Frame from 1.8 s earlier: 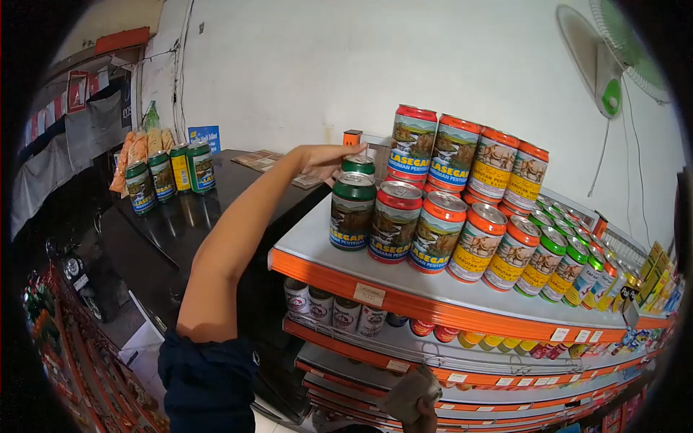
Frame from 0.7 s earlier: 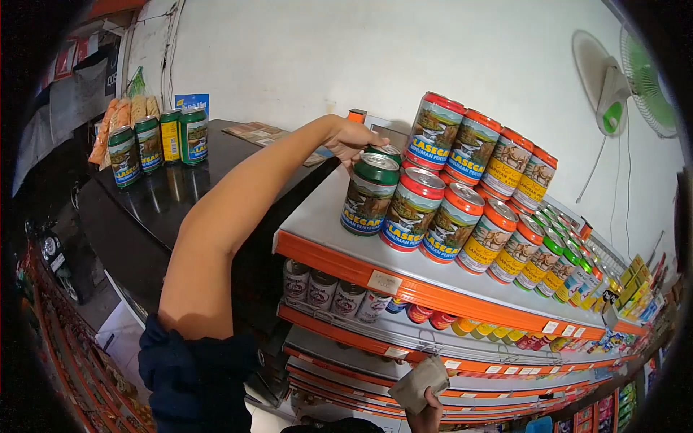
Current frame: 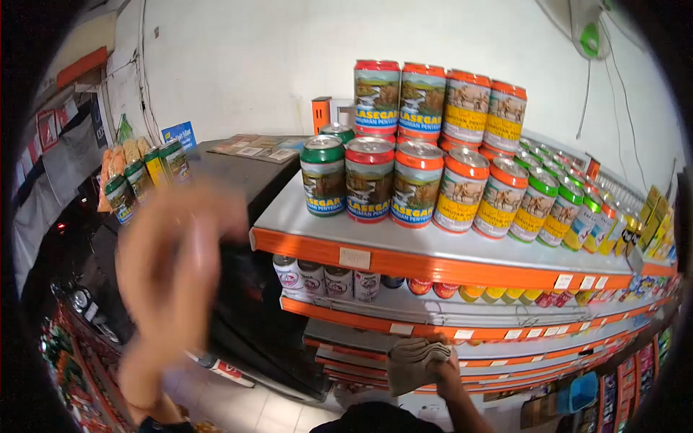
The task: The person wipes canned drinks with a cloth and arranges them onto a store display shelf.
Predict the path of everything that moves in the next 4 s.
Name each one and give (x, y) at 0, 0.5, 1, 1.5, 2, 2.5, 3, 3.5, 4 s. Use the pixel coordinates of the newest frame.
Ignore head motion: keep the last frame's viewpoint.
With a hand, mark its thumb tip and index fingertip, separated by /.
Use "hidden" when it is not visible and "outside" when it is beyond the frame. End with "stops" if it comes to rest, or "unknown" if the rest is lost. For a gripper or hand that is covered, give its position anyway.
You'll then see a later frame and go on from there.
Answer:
beige cloth: (416, 364) (190, 269) (164, 244) stops
left hand: (206, 229)/(228, 215) (167, 279)/(156, 266) outside outside outside outside outside outside outside
right hand: (429, 366)/(421, 345) (374, 374)/(370, 336) outside outside outside outside outside outside outside

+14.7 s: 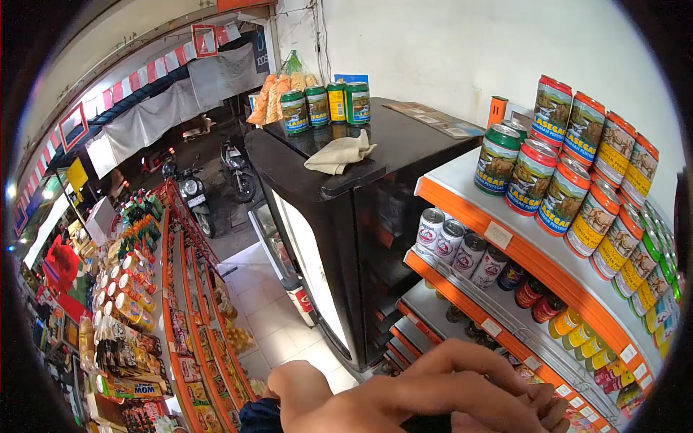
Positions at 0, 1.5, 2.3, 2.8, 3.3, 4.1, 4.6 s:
beige cloth: (340, 153) (340, 153) (354, 110) (435, 262) (438, 317) (469, 348) (470, 350)
green Lasegar can: (295, 113) (294, 110) (270, 84) (370, 316) (391, 358) (424, 364) (441, 337)
left hand: outside (297, 113)/(276, 108) (271, 76)/(272, 79) (333, 321)/(379, 300) (375, 359)/(409, 336) (430, 363)/(432, 346) (441, 323)/(452, 326)
right hand: outside (426, 276)/(429, 262) (360, 122)/(369, 109) (429, 312)/(427, 301) (438, 377)/(467, 352) (464, 370)/(478, 335) (457, 370)/(475, 343)

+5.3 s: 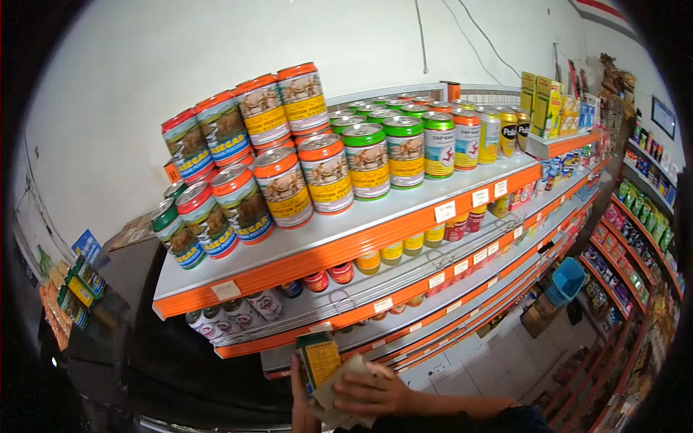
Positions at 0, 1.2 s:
beige cloth: (344, 392) (388, 353)
green Lasegar can: (319, 364) (357, 362)
left hand: (290, 360)/(326, 349) (335, 353)/(353, 346)
right hand: (356, 403)/(338, 401) (381, 374)/(381, 343)

